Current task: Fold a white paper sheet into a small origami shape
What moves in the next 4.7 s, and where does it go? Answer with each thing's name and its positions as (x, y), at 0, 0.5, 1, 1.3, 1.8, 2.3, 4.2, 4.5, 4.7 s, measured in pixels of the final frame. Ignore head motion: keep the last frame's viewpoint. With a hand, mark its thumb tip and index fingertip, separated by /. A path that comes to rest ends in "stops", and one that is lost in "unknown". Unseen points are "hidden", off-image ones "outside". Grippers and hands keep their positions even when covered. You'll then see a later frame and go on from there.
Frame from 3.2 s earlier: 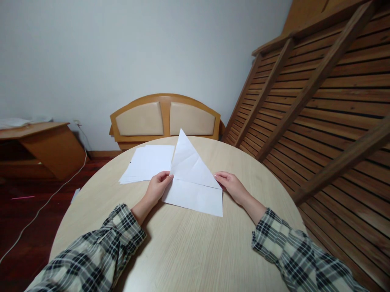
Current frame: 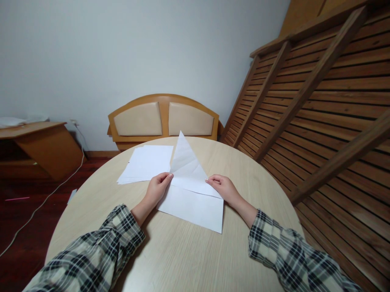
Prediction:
folded white paper sheet: (191, 189) (186, 181) (184, 177) (190, 178) (188, 175) (194, 192) (196, 235) (198, 237) (196, 228)
left hand: (174, 176)/(174, 180) (170, 174)/(170, 178) (168, 172)/(167, 177) (174, 176)/(171, 182) (175, 178)/(173, 182) (178, 180)/(178, 183) (184, 187)/(184, 194) (191, 196)/(188, 203) (190, 194)/(187, 202)
right hand: (206, 180)/(207, 185) (206, 181)/(207, 185) (208, 179)/(208, 183) (213, 174)/(213, 178) (212, 176)/(212, 179) (212, 176)/(209, 182) (205, 193)/(205, 198) (202, 193)/(200, 199) (202, 184)/(195, 179)

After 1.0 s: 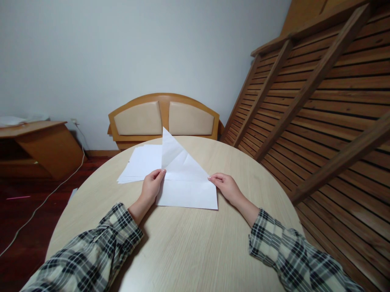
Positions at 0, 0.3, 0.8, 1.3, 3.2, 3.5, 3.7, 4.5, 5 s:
folded white paper sheet: (183, 176) (190, 177) (188, 174) (193, 191) (195, 234) (197, 236) (195, 227) (190, 198) (186, 200)
left hand: (167, 171)/(167, 176) (174, 175)/(170, 181) (175, 177)/(173, 181) (177, 180)/(177, 182) (183, 187)/(184, 193) (190, 196)/(188, 203) (189, 193)/(187, 202) (180, 179)/(179, 183) (180, 179)/(181, 181)
right hand: (208, 178)/(208, 182) (213, 173)/(213, 177) (212, 175)/(212, 179) (211, 175)/(209, 182) (205, 193)/(204, 197) (202, 192)/(199, 198) (201, 183)/(195, 178) (206, 176)/(205, 180) (204, 179)/(205, 186)

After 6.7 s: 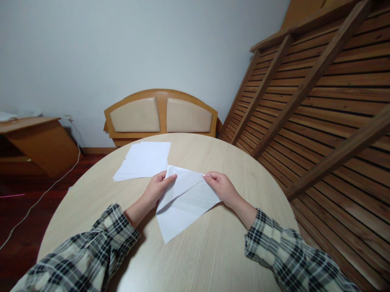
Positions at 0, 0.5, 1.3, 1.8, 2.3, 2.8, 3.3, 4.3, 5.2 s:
folded white paper sheet: (183, 199) (183, 199) (185, 203) (190, 220) (190, 226) (190, 227) (190, 228) (190, 216) (195, 207)
left hand: (178, 177)/(178, 178) (178, 177)/(178, 179) (180, 178)/(180, 179) (191, 190)/(191, 194) (188, 184)/(186, 191) (184, 181)/(185, 185) (185, 179)/(184, 185) (187, 183)/(183, 191) (185, 187)/(181, 194)
right hand: (202, 176)/(202, 183) (202, 176)/(203, 184) (203, 178)/(204, 186) (194, 188)/(199, 197) (193, 190)/(196, 199) (192, 191)/(198, 201) (191, 191)/(198, 201) (196, 185)/(202, 195) (201, 179)/(206, 188)

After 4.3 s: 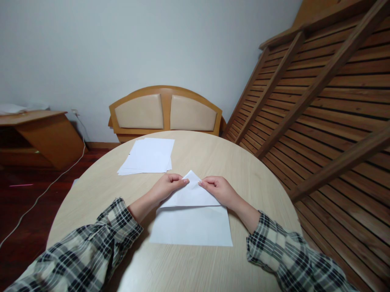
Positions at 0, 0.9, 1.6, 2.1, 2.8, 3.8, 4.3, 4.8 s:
folded white paper sheet: (192, 213) (196, 204) (200, 200) (201, 199) (203, 194) (205, 192) (204, 192) (200, 198)
left hand: (189, 181)/(185, 188) (187, 185)/(183, 191) (184, 184)/(178, 192) (183, 183)/(177, 192) (181, 179)/(176, 187) (177, 174)/(175, 183) (179, 178)/(182, 181) (179, 176)/(181, 182)
right hand: (199, 183)/(204, 193) (204, 177)/(209, 187) (208, 174)/(210, 182) (210, 174)/(210, 181) (213, 172)/(212, 177) (215, 169)/(214, 175) (214, 170)/(213, 176) (218, 165)/(205, 178)

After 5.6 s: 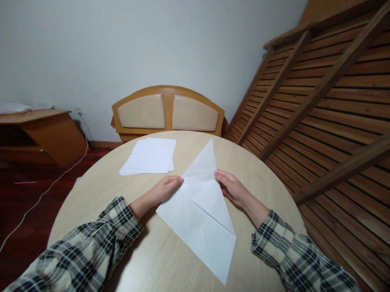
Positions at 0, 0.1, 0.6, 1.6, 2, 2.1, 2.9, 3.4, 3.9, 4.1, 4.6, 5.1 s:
folded white paper sheet: (203, 208) (204, 218) (207, 220) (193, 239) (193, 239) (193, 240) (193, 240) (195, 242) (196, 244) (195, 244) (195, 242) (198, 242)
left hand: (185, 179)/(181, 190) (188, 183)/(183, 195) (192, 187)/(188, 197) (198, 190)/(192, 200) (199, 190)/(194, 199) (199, 191)/(194, 199) (202, 192)/(194, 202) (203, 194)/(195, 203) (204, 195)/(196, 205) (203, 196)/(195, 205) (202, 193)/(193, 202) (203, 193)/(193, 202)
right hand: (213, 175)/(209, 177) (214, 172)/(209, 175) (216, 171)/(214, 171) (208, 173)/(209, 181) (208, 173)/(210, 184) (208, 173)/(211, 185) (210, 171)/(211, 178) (215, 169)/(214, 177) (215, 170)/(214, 174) (214, 170)/(213, 172) (213, 166)/(212, 172) (215, 164)/(214, 172)

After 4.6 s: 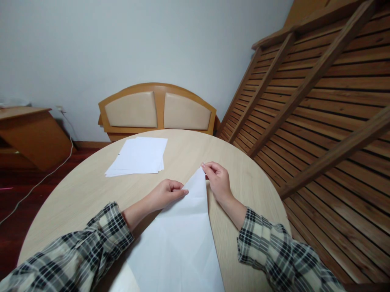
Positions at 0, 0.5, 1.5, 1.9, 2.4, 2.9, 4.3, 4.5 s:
folded white paper sheet: (183, 241) (186, 241) (198, 221) (198, 218) (199, 211) (199, 211) (190, 190) (189, 186)
left hand: (191, 192)/(182, 201) (192, 192)/(182, 202) (186, 185)/(180, 192) (186, 184)/(179, 190) (184, 185)/(179, 191) (185, 186)/(178, 191) (174, 173)/(172, 178) (174, 171)/(171, 176)
right hand: (202, 165)/(202, 170) (204, 162)/(203, 170) (208, 164)/(206, 168) (202, 168)/(199, 170) (203, 168)/(200, 168) (203, 169)/(201, 170) (194, 185)/(193, 175) (193, 184)/(193, 176)

